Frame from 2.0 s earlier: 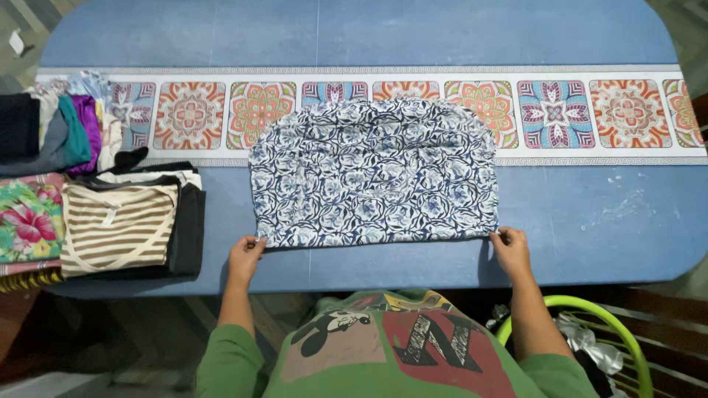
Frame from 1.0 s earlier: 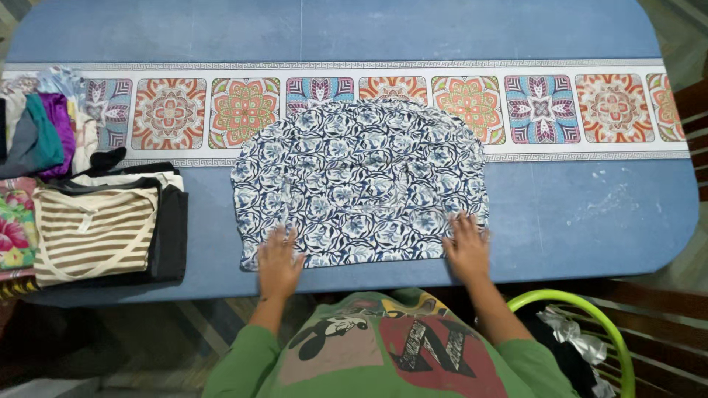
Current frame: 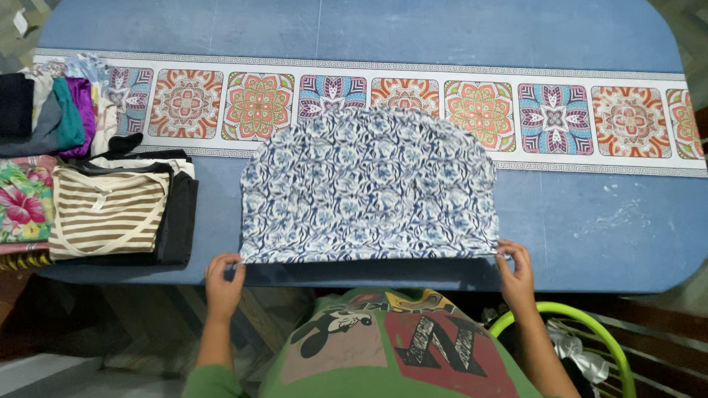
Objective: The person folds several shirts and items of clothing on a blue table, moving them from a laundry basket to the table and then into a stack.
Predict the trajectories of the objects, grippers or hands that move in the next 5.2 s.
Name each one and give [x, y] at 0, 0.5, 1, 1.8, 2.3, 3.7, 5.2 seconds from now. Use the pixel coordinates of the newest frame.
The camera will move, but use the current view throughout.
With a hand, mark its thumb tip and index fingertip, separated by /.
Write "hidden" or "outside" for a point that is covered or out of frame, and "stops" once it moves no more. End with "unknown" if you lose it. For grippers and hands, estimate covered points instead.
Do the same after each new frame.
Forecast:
blue and white floral shirt: [370, 191] [372, 203] [366, 189] [364, 172] [362, 173] [362, 185] [329, 195]
left hand: [242, 265]/[238, 262] [226, 242]/[226, 242] [255, 154]/[253, 156] [355, 163]/[350, 137] [261, 193]/[255, 172] [255, 159]/[230, 143] [270, 192]/[266, 183]
right hand: [498, 255]/[497, 253] [515, 227]/[513, 224] [495, 153]/[493, 155] [368, 148]/[375, 123] [458, 190]/[467, 175] [460, 153]/[480, 132] [350, 220]/[354, 183]

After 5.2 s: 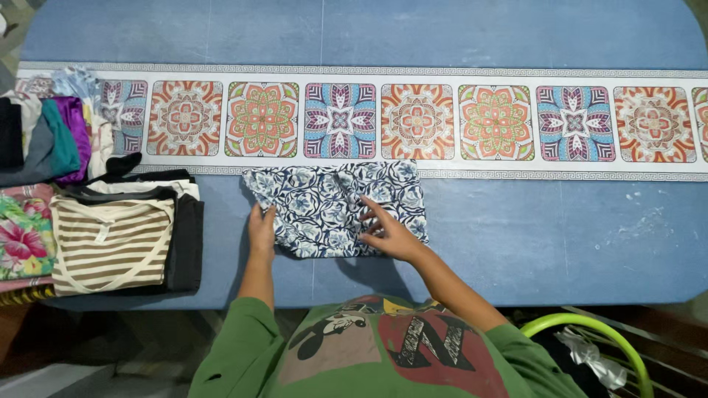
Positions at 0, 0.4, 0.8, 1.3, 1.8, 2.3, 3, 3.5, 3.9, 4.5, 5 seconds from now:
blue and white floral shirt: [337, 209] [374, 205] [384, 206] [391, 206] [354, 214] [201, 283] [45, 245] [82, 246] stops
left hand: [275, 208]/[270, 197] [403, 233]/[389, 202] [352, 232]/[343, 219] [375, 216]/[358, 191] [312, 242]/[310, 225] [135, 310]/[188, 276] outside [10, 250]/outside [73, 252]/[54, 218] [66, 270]/[43, 228] [259, 366]/[276, 328]
right hand: [362, 237]/[364, 197] [421, 195]/[397, 197] [416, 202]/[426, 187] [400, 216]/[407, 202] [360, 203]/[352, 203] [203, 259]/[193, 271] [96, 227]/[89, 228] [132, 252]/[156, 226] [97, 241]/[105, 210] [137, 277]/[151, 243] outside/[319, 393]

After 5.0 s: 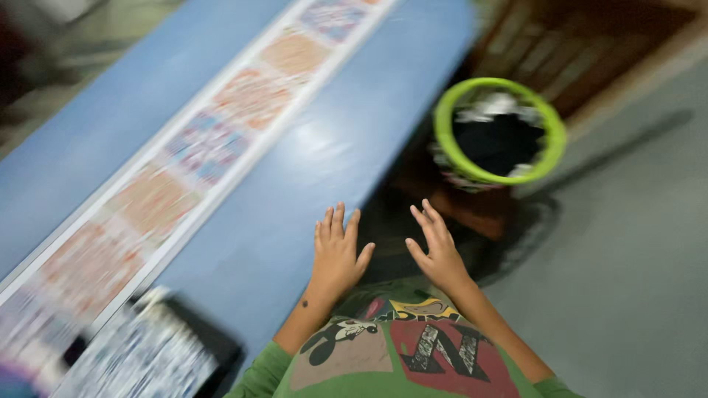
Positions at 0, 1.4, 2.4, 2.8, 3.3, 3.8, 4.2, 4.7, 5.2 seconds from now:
black printed T-shirt: [498, 144] [498, 93] [548, 78] [443, 79] [329, 138] [321, 154] [325, 160] [330, 120] [300, 140]
left hand: [371, 245]/[354, 209] [462, 94]/[460, 95] [494, 79]/[494, 82] [363, 106]/[355, 99] [296, 198]/[283, 193] [291, 194]/[280, 204] [344, 220]/[303, 214] [287, 199]/[276, 196] [204, 174]/[175, 191]
right hand: [408, 243]/[415, 209] [519, 96]/[520, 85] [590, 61]/[558, 51] [518, 37]/[486, 32] [375, 104]/[372, 88] [351, 198]/[338, 198] [368, 114]/[355, 88] [395, 51]/[382, 34] [319, 43]/[317, 13]

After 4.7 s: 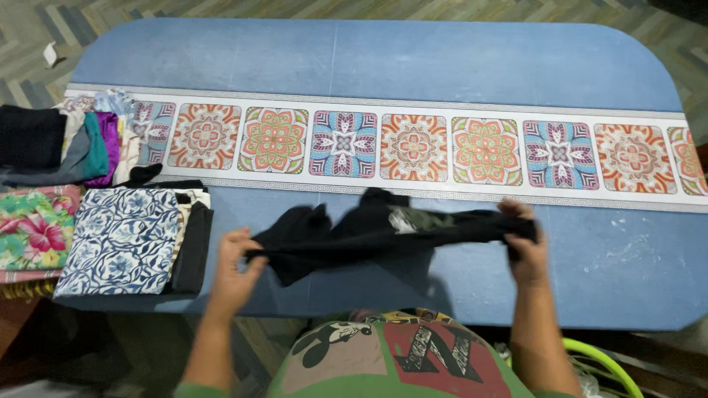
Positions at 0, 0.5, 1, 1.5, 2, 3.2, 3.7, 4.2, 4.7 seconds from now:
black printed T-shirt: [376, 234] [358, 209] [354, 191] [361, 209] [362, 240] [386, 203] [390, 117] [366, 192] [368, 213]
left hand: [266, 259]/[259, 249] [260, 167]/[231, 159] [256, 250]/[259, 228] [250, 268]/[247, 262] [233, 220]/[264, 230] [196, 198]/[203, 199] [193, 102]/[201, 108] [250, 225]/[253, 229] [247, 253]/[236, 255]
right hand: [508, 239]/[515, 213] [460, 155]/[487, 130] [434, 269]/[427, 240] [463, 271]/[461, 264] [467, 212]/[447, 227] [587, 189]/[583, 181] [599, 106]/[608, 106] [483, 226]/[486, 223] [491, 251]/[501, 245]

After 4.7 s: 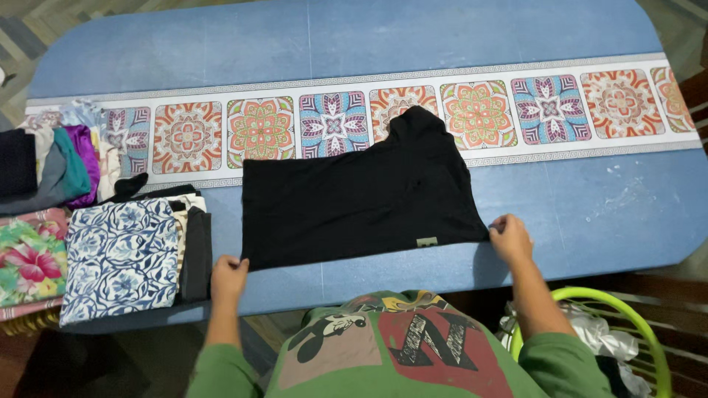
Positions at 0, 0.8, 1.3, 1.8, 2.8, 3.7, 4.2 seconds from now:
black printed T-shirt: [365, 201] [362, 202] [358, 202] [360, 199] [359, 195] [357, 231] [353, 236]
left hand: [246, 258]/[235, 261] [272, 258]/[255, 236] [288, 251]/[272, 227] [284, 250]/[268, 228] [273, 238]/[250, 219] [245, 212]/[228, 202] [255, 197]/[244, 193]
right hand: [490, 225]/[499, 217] [460, 238]/[466, 223] [441, 184]/[450, 181] [414, 249]/[415, 239] [391, 221]/[390, 194] [454, 176]/[463, 170] [425, 160]/[438, 155]

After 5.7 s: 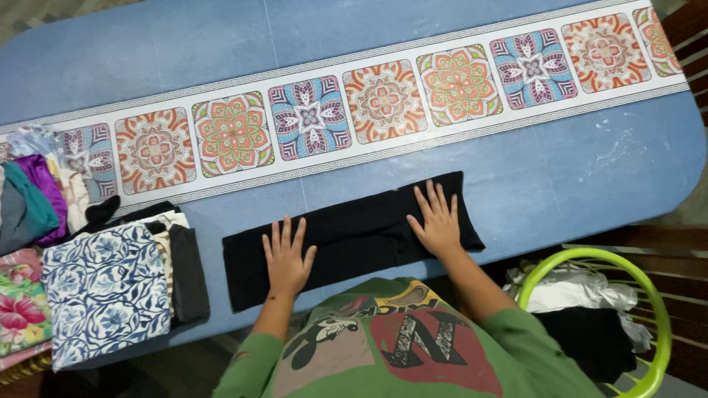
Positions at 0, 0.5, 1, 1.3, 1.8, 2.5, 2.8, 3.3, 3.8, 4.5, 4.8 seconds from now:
black printed T-shirt: [352, 239] [357, 238] [357, 242] [358, 243] [358, 238] [362, 239] [368, 237] [358, 231] [387, 226] [398, 222] [381, 226]
left hand: [309, 245]/[294, 220] [310, 247]/[303, 222] [405, 252]/[405, 231] [424, 229]/[409, 217] [407, 216]/[397, 212] [253, 273]/[228, 277] [259, 272]/[237, 275] [253, 258]/[227, 237] [314, 263]/[312, 240] [339, 243]/[326, 240] [326, 244]/[322, 227]
right hand: [408, 217]/[417, 188] [455, 246]/[450, 238] [462, 257]/[459, 251] [433, 191]/[433, 190] [437, 194]/[440, 190] [399, 247]/[398, 215] [318, 270]/[309, 259] [277, 249]/[274, 243] [346, 237]/[348, 225] [354, 256]/[363, 223] [334, 242]/[340, 220]

